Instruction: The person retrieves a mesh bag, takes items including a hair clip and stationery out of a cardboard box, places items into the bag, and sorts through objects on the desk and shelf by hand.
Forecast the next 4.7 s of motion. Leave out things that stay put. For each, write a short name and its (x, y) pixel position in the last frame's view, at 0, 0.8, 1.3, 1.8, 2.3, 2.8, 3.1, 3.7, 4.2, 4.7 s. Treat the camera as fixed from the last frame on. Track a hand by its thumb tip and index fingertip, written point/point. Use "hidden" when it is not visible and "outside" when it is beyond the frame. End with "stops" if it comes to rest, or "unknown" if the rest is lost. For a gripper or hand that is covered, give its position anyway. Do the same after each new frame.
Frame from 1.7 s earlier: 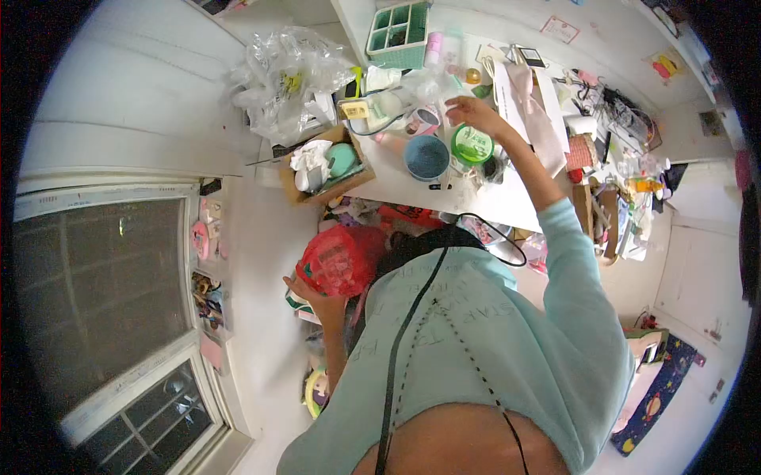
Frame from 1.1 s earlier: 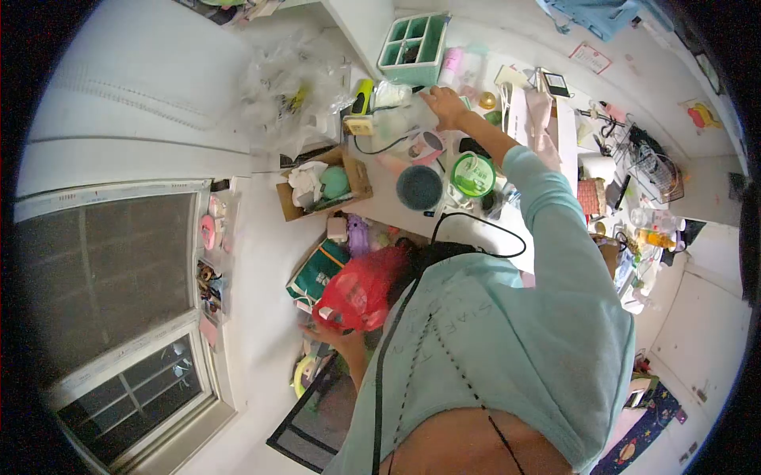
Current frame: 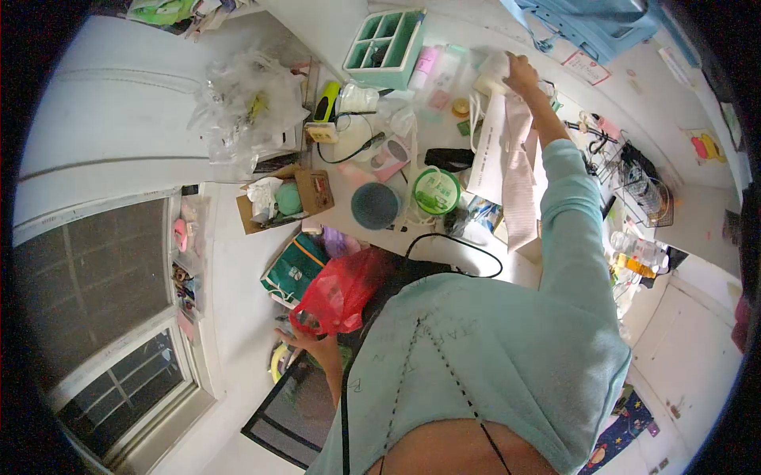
red mesh bag: (345, 291) (347, 289) (339, 295) (329, 312) (326, 320) (317, 333) (328, 319) (346, 288) (344, 275) (344, 272)
small translucent pink case: (440, 100) (442, 103) (439, 86) (438, 95) (410, 243) hidden hidden hidden hidden hidden
left hand: (328, 319)/(279, 324) (338, 317)/(279, 331) (336, 321)/(282, 334) (329, 327)/(285, 325) (329, 328)/(288, 317) (349, 351)/(280, 331) (349, 342)/(287, 324) (351, 310)/(301, 300) (356, 302)/(303, 286) (357, 298)/(305, 283)
right hand: (505, 78)/(505, 50) (442, 107)/(443, 96) (435, 95)/(436, 73) (456, 105)/(436, 85) (421, 271)/(404, 220) (323, 315)/(320, 308) (344, 316)/(337, 308) (419, 145)/(426, 118) (429, 121)/(422, 102) (437, 81)/(429, 74)

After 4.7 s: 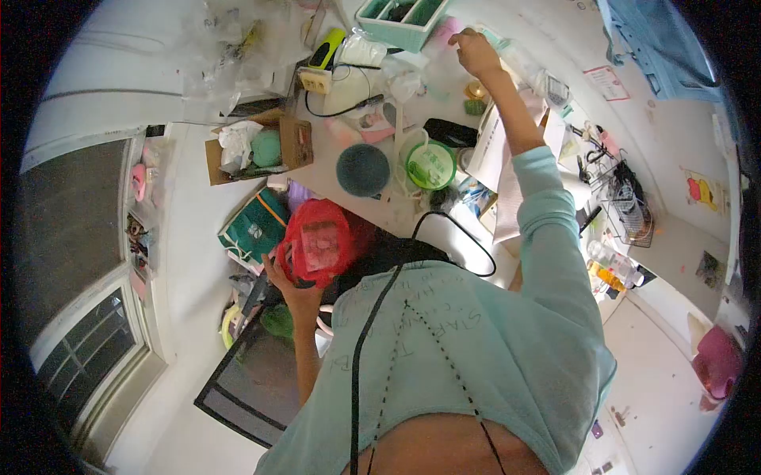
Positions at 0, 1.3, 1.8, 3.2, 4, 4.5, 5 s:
red mesh bag: (321, 241) (320, 257) (317, 275) (343, 288) (351, 277) (356, 283) (347, 283)
white paper bag with pink wrapping: (505, 154) (538, 185) (546, 168) (468, 125) (443, 127) stops
left hand: (333, 272)/(275, 249) (326, 281)/(271, 264) (319, 294)/(273, 279) (335, 310)/(271, 288) (358, 293)/(310, 267) (351, 298)/(306, 279) (343, 300)/(284, 282)
right hand: (457, 52)/(450, 43) (517, 151)/(521, 141) (526, 190)/(524, 164) (436, 179)/(435, 163) (467, 229)/(486, 212) (478, 190)/(496, 181) (514, 187)/(525, 180)

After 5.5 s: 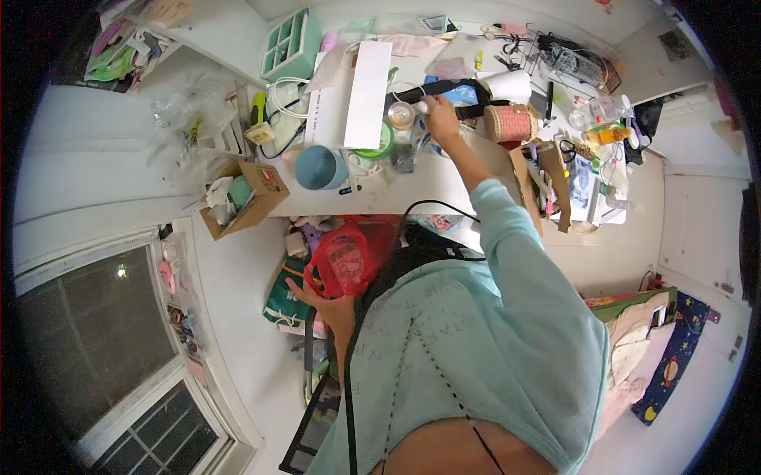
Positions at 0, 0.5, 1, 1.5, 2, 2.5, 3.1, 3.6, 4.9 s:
red mesh bag: (348, 258) (345, 251) (349, 248) (340, 250) (338, 253) (338, 253) (331, 252) (329, 250) (333, 289)
small white round container: (422, 107) (349, 258) hidden hidden hidden hidden hidden hidden hidden
phone in a cream case: (466, 148) (466, 148) (459, 146) (458, 169) (464, 175) stops
blue children's magazine: (454, 104) (454, 104) (454, 104) (454, 104) (432, 122) (432, 119) (429, 106) (470, 51) (378, 205)
left hand: (354, 277)/(288, 278) (363, 267)/(298, 257) (356, 264)/(291, 260) (348, 268)/(286, 265) (346, 269)/(288, 266) (348, 270)/(288, 270) (343, 262)/(287, 260) (344, 261)/(290, 255) (344, 295)/(288, 291)
right hand: (429, 115)/(423, 100) (355, 261)/(348, 257) (463, 126)/(466, 119) (464, 143)/(466, 140) (445, 142)/(478, 134) (451, 120)/(464, 127) (447, 112)/(450, 100) (511, 49)/(505, 37) (506, 144)/(490, 101)

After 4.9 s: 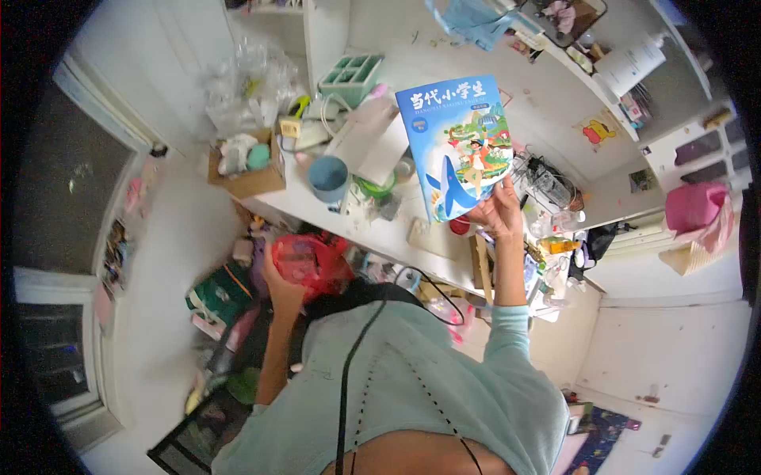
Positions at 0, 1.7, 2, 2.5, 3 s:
red mesh bag: (309, 262) (321, 227) stops
left hand: (315, 275)/(268, 244) (317, 239)/(272, 211) (319, 237)/(275, 208) stops
right hand: (498, 188)/(496, 162) outside (646, 34)/(652, 35) (643, 62)/(650, 62) (642, 73)/(650, 72)

